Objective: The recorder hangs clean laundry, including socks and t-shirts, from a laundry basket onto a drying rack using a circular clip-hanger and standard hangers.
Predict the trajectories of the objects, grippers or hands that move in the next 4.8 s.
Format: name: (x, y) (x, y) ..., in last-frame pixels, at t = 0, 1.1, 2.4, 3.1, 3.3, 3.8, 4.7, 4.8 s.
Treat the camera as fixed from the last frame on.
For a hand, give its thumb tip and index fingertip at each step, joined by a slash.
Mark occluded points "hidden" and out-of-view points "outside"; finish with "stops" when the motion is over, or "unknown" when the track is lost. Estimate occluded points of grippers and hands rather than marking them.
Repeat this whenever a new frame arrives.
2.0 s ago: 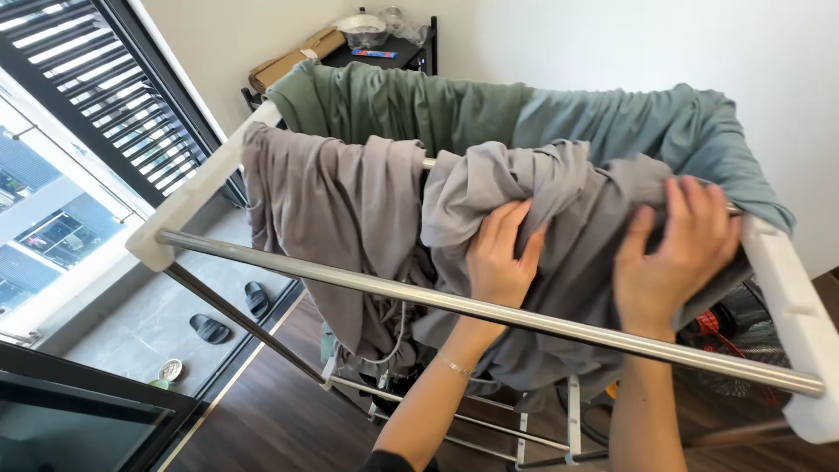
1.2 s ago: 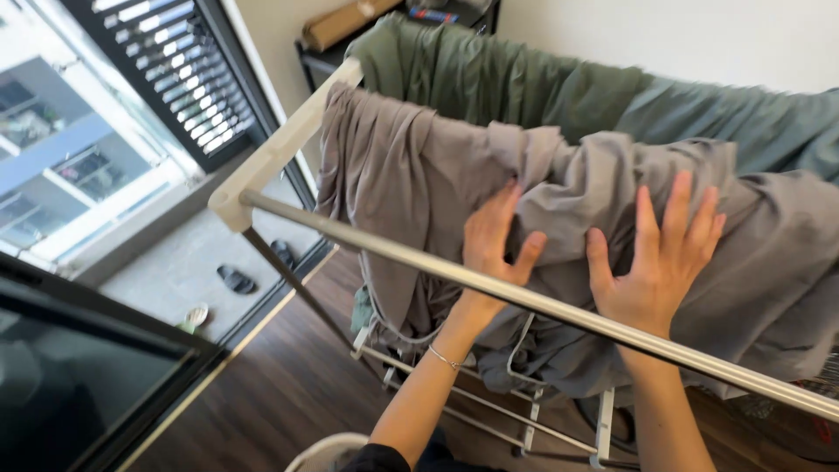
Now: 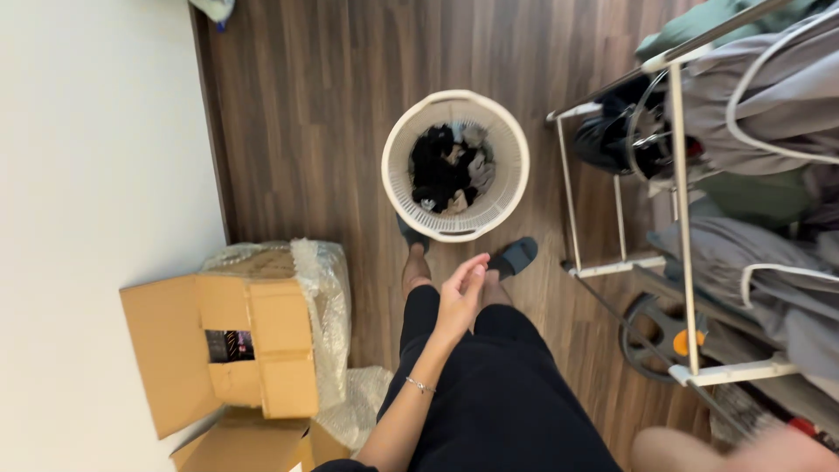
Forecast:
black sock: hidden (425, 191) (429, 164) (430, 164) (429, 169) (431, 168) (406, 169) (420, 175)
grey sock: hidden hidden hidden (468, 144) (472, 167) (449, 180) (446, 215) (455, 219)
left hand: (481, 269)/(487, 257) (426, 183)/(415, 183) (432, 157)/(432, 163) (429, 161)/(436, 164) (430, 167)/(433, 172) (425, 167)/(424, 164) (374, 144)/(384, 145) (396, 148)/(403, 152)
right hand: (698, 394)/(637, 345) (435, 193)/(452, 188) (440, 171)/(441, 168) (467, 138)/(473, 140) (468, 163)/(479, 165) (435, 182)/(440, 172) (457, 199)/(458, 201) (450, 205)/(452, 207)

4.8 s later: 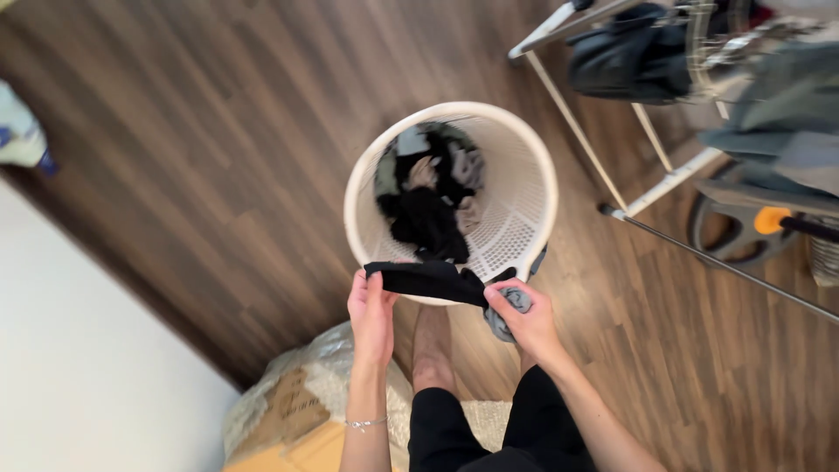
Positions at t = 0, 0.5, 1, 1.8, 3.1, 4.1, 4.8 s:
black sock: (426, 281) (585, 265) (658, 233) (636, 139) (669, 119) (661, 108) (662, 116)
grey sock: (506, 312) (627, 325) (711, 272) (708, 125) (669, 155) (684, 170) (691, 96)
round metal clip hanger: (734, 46) (734, 46) (734, 46) (742, 27) (766, 64) (766, 64) (774, 61)
left hand: (375, 271)/(387, 267) (570, 254)/(543, 227) (660, 230)/(642, 209) (636, 132)/(630, 129) (692, 123)/(674, 116) (662, 122)/(670, 102) (675, 114)/(676, 91)
right hand: (488, 295)/(489, 292) (599, 317)/(601, 317) (701, 252)/(697, 240) (753, 97)/(744, 95) (663, 146)/(683, 134) (686, 155)/(695, 139) (721, 68)/(757, 42)

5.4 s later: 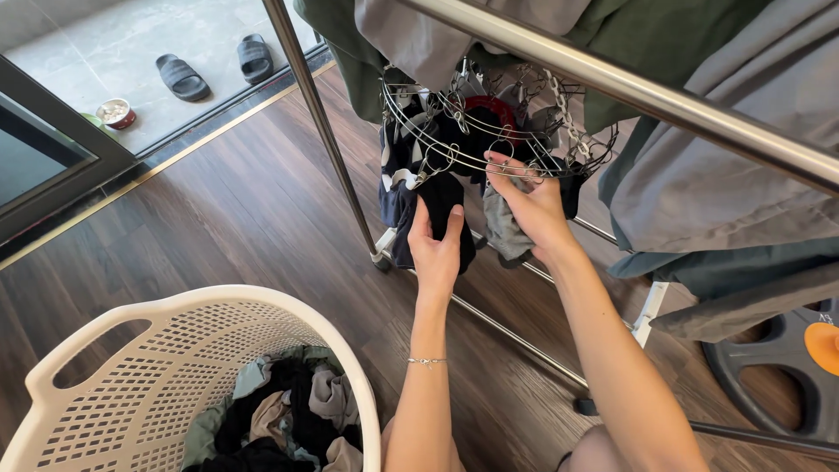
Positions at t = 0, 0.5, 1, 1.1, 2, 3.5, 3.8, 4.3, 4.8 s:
black sock: (443, 212) (445, 207) (438, 205) (439, 207) (455, 216) (443, 201) (442, 201) (423, 181) (418, 179)
grey sock: (505, 220) (482, 227) (483, 226) (480, 213) (497, 217) (490, 220) (490, 220) (525, 275) (552, 242)
round metal clip hanger: (496, 125) (495, 122) (492, 122) (492, 124) (503, 129) (497, 131) (496, 128) (485, 116) (481, 108)
left hand: (460, 207)/(435, 179) (456, 203)/(442, 177) (456, 204)/(435, 176) (456, 203)/(434, 174) (457, 202)/(442, 178) (463, 194)/(445, 176) (467, 197)/(448, 178) (430, 200)/(410, 189) (484, 200)/(450, 178)
right hand: (493, 174)/(491, 156) (473, 184)/(495, 161) (478, 179)/(515, 150) (480, 163)/(499, 138) (514, 167)/(502, 171) (504, 174)/(490, 171) (501, 173)/(488, 170) (479, 255)/(477, 244) (543, 201)/(549, 183)

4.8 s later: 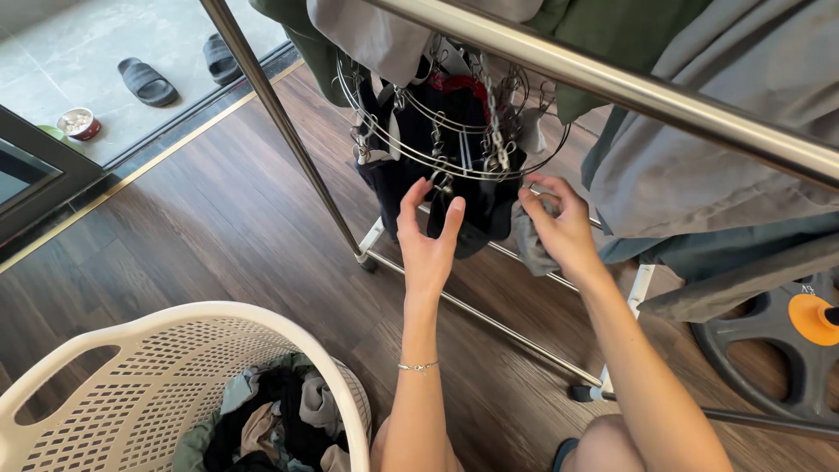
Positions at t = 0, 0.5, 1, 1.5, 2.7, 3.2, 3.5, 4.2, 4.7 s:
grey sock: (532, 239) (473, 277) (448, 238) (455, 259) (451, 223) (445, 228) (411, 247) (407, 253) (408, 206)
round metal clip hanger: (452, 105) (440, 119) (458, 121) (458, 121) (458, 121) (458, 121) (461, 120) (475, 109) (465, 124)
left hand: (459, 202)/(424, 181) (425, 200)/(379, 183) (443, 237)/(440, 232) (450, 238)/(448, 248) (364, 241)/(367, 228) (359, 230)/(357, 224) (396, 226)/(377, 219) (363, 230)/(369, 227) (415, 223)/(416, 210)
right hand: (521, 198)/(526, 178) (451, 244)/(448, 216) (454, 238)/(457, 202) (472, 219)/(464, 247) (540, 201)/(531, 202) (528, 200)/(540, 199) (467, 225)/(493, 177) (545, 200)/(568, 161) (441, 246)/(449, 230)

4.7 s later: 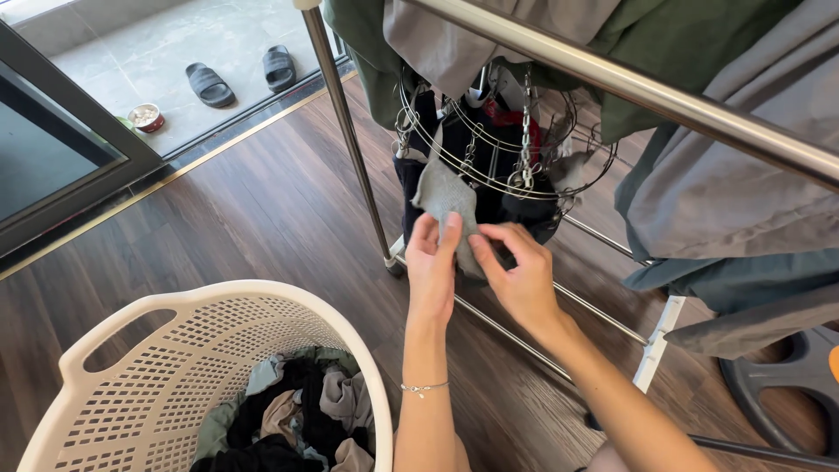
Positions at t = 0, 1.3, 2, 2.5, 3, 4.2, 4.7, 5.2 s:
grey sock: (446, 203) (441, 222) (436, 216) (438, 202) (435, 144) (448, 151) (443, 138) (437, 121)
round metal clip hanger: (507, 131) (508, 129) (517, 136) (522, 135) (529, 148) (523, 153) (527, 161) (524, 166)
left hand: (452, 218)/(452, 209) (443, 215)/(443, 207) (420, 203)/(437, 197) (454, 205)/(422, 187) (447, 133)/(418, 128) (449, 143)/(451, 136) (455, 133)/(443, 132) (439, 126)/(424, 107)
right hand: (474, 243)/(482, 229) (529, 208)/(537, 170) (572, 205)/(567, 185) (555, 170)/(556, 166) (472, 122)/(486, 128) (482, 117)/(485, 125) (478, 107)/(481, 118) (474, 102)/(472, 119)

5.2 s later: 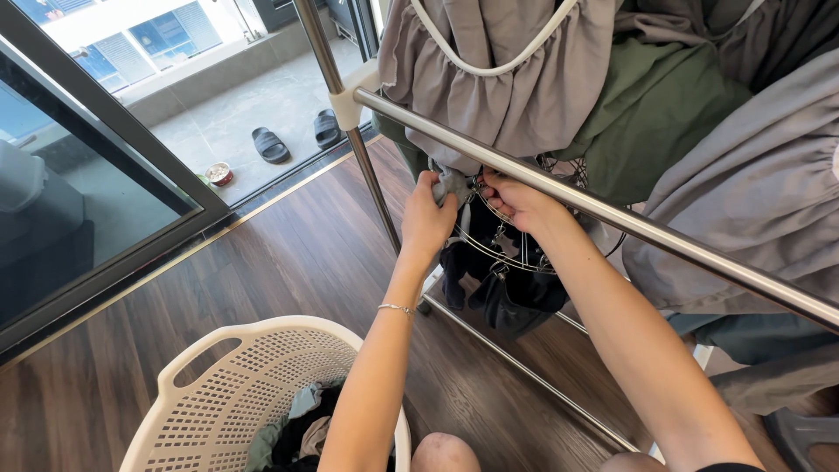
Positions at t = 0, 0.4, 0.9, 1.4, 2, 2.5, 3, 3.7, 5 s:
grey sock: (450, 190) (454, 189) (456, 197) (455, 194) (458, 194) (434, 196) hidden hidden hidden
round metal clip hanger: (531, 220) (535, 219) (536, 221) (536, 222) (537, 223) (508, 213) hidden hidden hidden
black garment: (307, 465) (307, 465) (307, 465) (307, 465) (307, 465) (307, 465) outside (208, 411) hidden
left hand: (450, 194)/(439, 179) (458, 198)/(445, 184) (466, 203)/(460, 194) (463, 197)/(454, 189) (469, 197)/(455, 186) (441, 209)/(412, 174) (312, 471)/(282, 430) (200, 439)/(187, 403) unknown
right hand: (484, 169)/(483, 182) (489, 173)/(489, 181) (490, 174)/(488, 183) (489, 174)/(488, 182) (491, 174)/(489, 183) (496, 169)/(496, 174) (387, 376)/(378, 363) (363, 410)/(348, 388) unknown

